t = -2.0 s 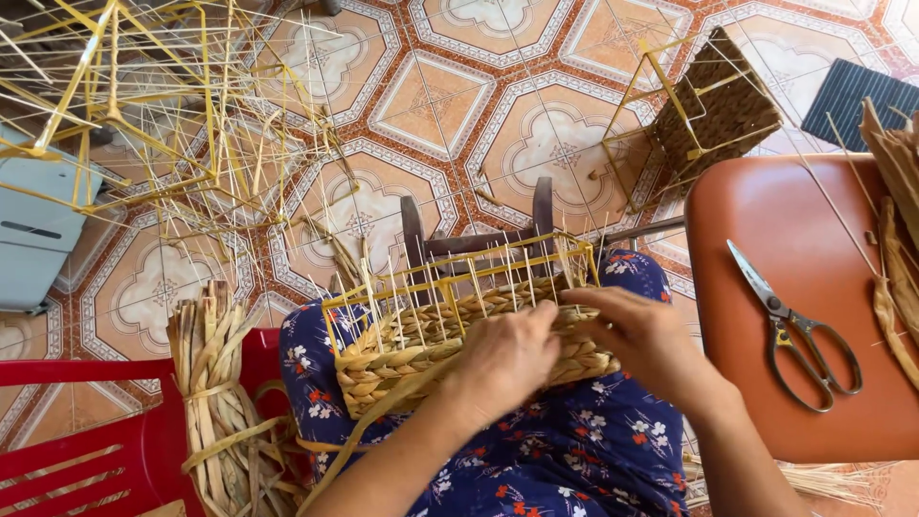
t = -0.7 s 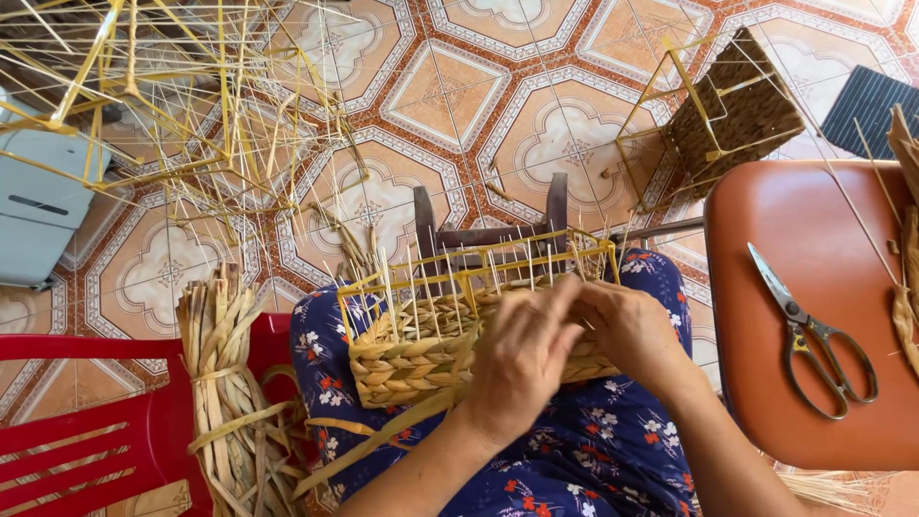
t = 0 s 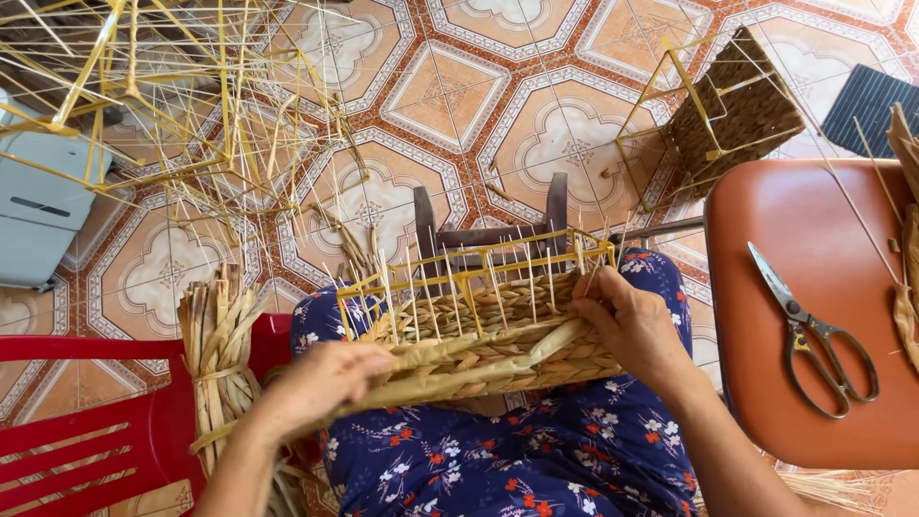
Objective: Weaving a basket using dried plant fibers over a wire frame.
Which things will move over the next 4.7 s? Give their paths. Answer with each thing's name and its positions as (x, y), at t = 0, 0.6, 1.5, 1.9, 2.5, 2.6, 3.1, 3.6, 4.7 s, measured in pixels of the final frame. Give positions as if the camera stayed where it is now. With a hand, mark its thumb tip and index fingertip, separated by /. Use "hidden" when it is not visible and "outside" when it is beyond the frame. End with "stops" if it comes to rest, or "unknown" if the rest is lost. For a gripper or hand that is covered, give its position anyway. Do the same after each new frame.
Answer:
long dried fiber strand: (459, 376) (346, 386) (352, 398) (372, 396) (368, 416) (366, 415) (343, 437) (405, 327) (422, 340)
long dried fiber strand: (424, 352) hidden hidden (400, 358) hidden hidden hidden hidden (322, 343)
left hand: (389, 366)/(395, 378) (508, 341)/(517, 321) (528, 327)/(551, 292) (532, 309)/(534, 313) (532, 312)/(524, 320) (536, 314)/(526, 316) (524, 321)/(528, 323) (353, 340)/(350, 300) (557, 320)/(562, 307)
right hand: (580, 304)/(588, 294) (574, 331)/(566, 295) (568, 318)/(570, 307) (570, 313)/(569, 306) (564, 317)/(571, 314) (564, 315)/(570, 314) (567, 318)/(568, 311) (565, 318)/(568, 307) (572, 304)/(570, 297)

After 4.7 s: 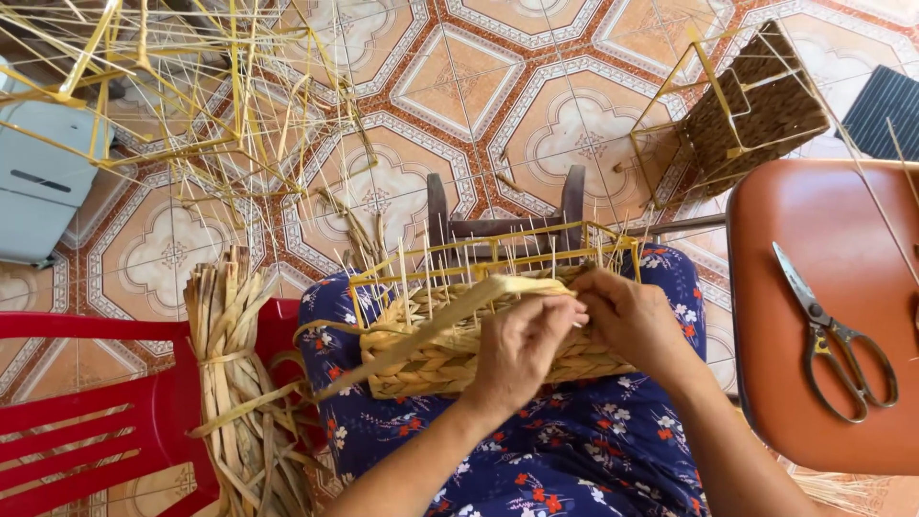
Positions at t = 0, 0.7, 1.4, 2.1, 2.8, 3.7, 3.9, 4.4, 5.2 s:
long dried fiber strand: (431, 327) (501, 313) (406, 348) (390, 271) (390, 271) (390, 271) (390, 271) (390, 271) (367, 333)
long dried fiber strand: (330, 325) (330, 325) (462, 393) (339, 406) (384, 419) (488, 310) (401, 283) (400, 319) (413, 325)
left hand: (571, 311)/(575, 299) (501, 324)/(479, 307) (367, 473)/(378, 432) (516, 348)/(511, 329) (550, 327)/(550, 312) (483, 330)/(484, 308) (503, 321)/(489, 304) (538, 319)/(540, 304) (432, 317)/(414, 300)
right hand: (584, 296)/(581, 289) (579, 304)/(587, 291) (585, 329)/(566, 288) (555, 305)/(559, 294) (561, 295)/(553, 286) (534, 315)/(528, 289) (535, 305)/(539, 292) stops

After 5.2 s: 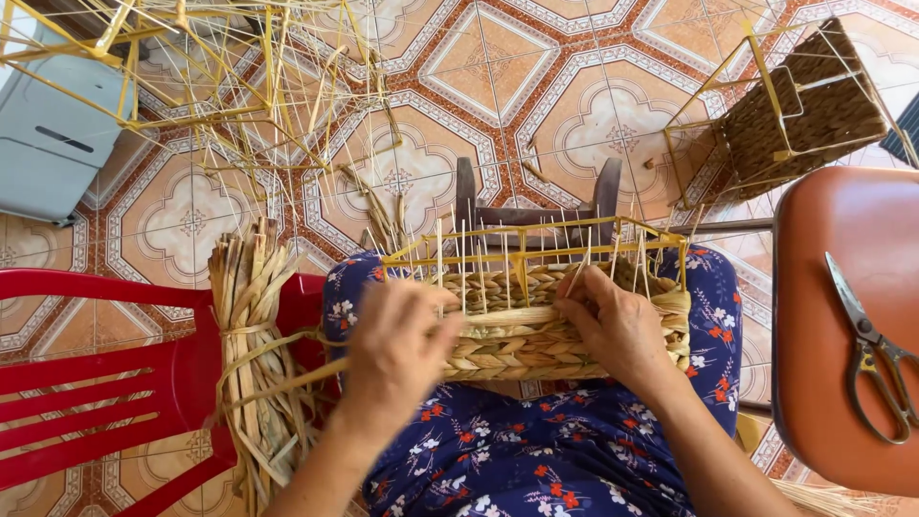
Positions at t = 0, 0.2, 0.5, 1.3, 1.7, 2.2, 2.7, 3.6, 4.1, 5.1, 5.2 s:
long dried fiber strand: (403, 329) (394, 344) (386, 359) (435, 249) (445, 250) (459, 270) (483, 286) (500, 297) (472, 317) (422, 323) (391, 339)
long dried fiber strand: (445, 322) (398, 317) (400, 309) (383, 333) (487, 405) (472, 403) stops
left hand: (461, 313)/(444, 296) (511, 352)/(502, 326) (507, 364)/(498, 347) (502, 351)/(494, 314) (516, 309)/(523, 301) (525, 295)/(527, 292) (510, 296)/(511, 295) (498, 313)/(484, 319) (441, 299)/(448, 299) (391, 345)/(413, 347) (344, 336)/(364, 324)
right hand: (563, 303)/(570, 290) (586, 295)/(588, 284) (572, 322)/(555, 295) (545, 313)/(545, 287) (556, 322)/(543, 292) (556, 297)/(552, 284) (571, 287)/(562, 260) (614, 232)/(608, 222) (709, 263)/(702, 257) (694, 271)/(687, 265) (694, 272)/(687, 266)

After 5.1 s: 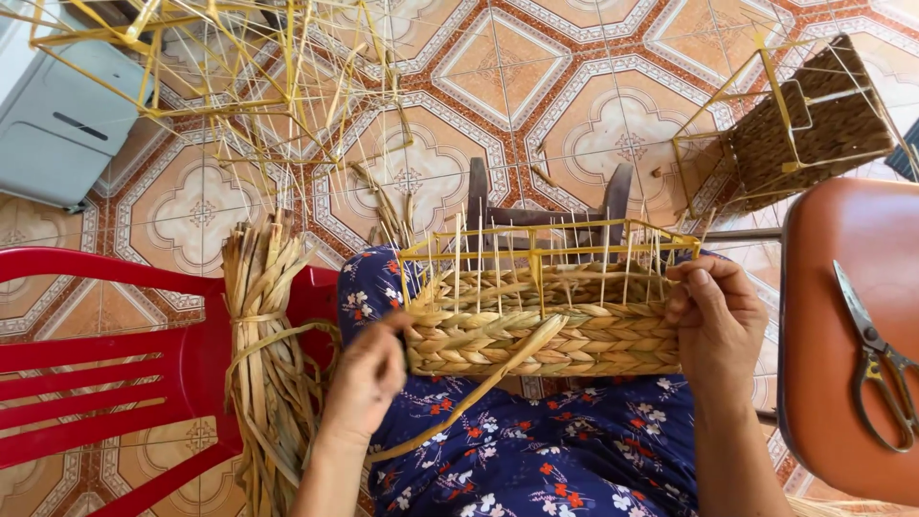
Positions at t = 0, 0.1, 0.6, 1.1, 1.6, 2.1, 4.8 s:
tied bundle of dried plant fibers: (270, 355) (270, 355) (270, 355) (270, 355) (270, 355) (270, 355) (152, 367)
long dried fiber strand: (431, 316) (399, 331) (388, 337) (431, 323) (387, 324) (382, 332) (259, 430)
left hand: (398, 338)/(419, 340) (352, 327)/(372, 316) (291, 339)/(294, 327) (438, 352)/(426, 337) (500, 328)/(497, 311) (492, 306)/(475, 318) (145, 362)/(145, 343)
right hand: (701, 274)/(694, 267) (701, 275)/(694, 269) (698, 276)/(692, 269) (558, 316)/(561, 297) stops

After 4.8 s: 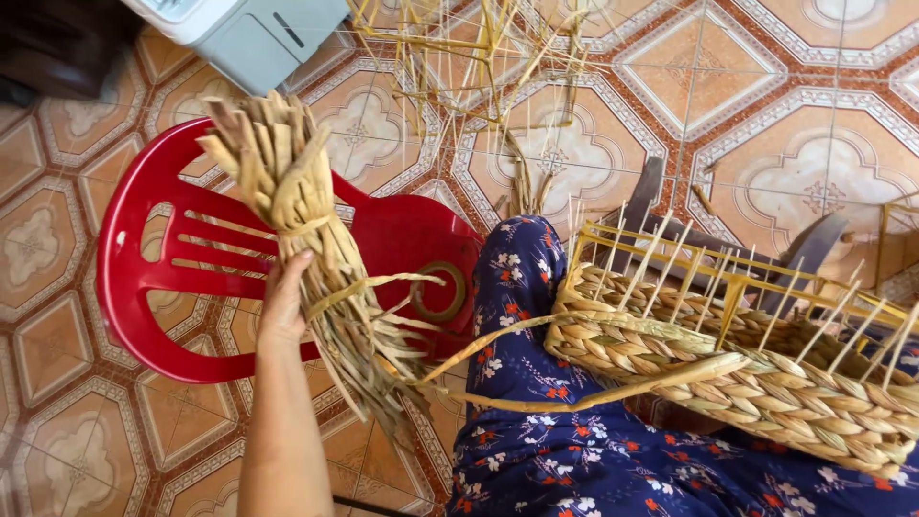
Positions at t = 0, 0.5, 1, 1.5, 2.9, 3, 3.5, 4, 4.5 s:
tied bundle of dried plant fibers: (319, 258) (331, 273) (379, 281) (401, 282) (401, 279) (401, 278) (406, 276) (404, 281) (393, 275)
metal scissors: hidden hidden hidden (472, 340) (501, 343) stops
long dried fiber strand: hidden hidden hidden hidden hidden hidden hidden (381, 228) (351, 230)
left hand: (314, 251)/(311, 235) (313, 239)/(346, 234) (354, 257)/(393, 261) (409, 264)/(375, 248) (396, 223)/(385, 220) (394, 222)/(384, 218) (400, 222)/(386, 213) (375, 209)/(367, 211) (344, 224)/(353, 227)

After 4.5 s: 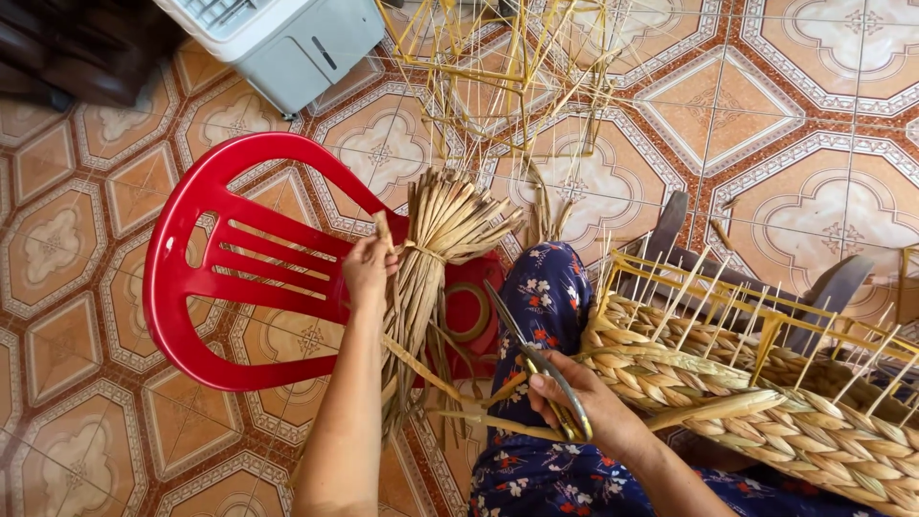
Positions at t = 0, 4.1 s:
long dried fiber strand: (385, 244) (336, 305)
left hand: (378, 238)/(387, 241) (268, 212)/(289, 201)
right hand: (534, 374)/(523, 365) (910, 455)/outside

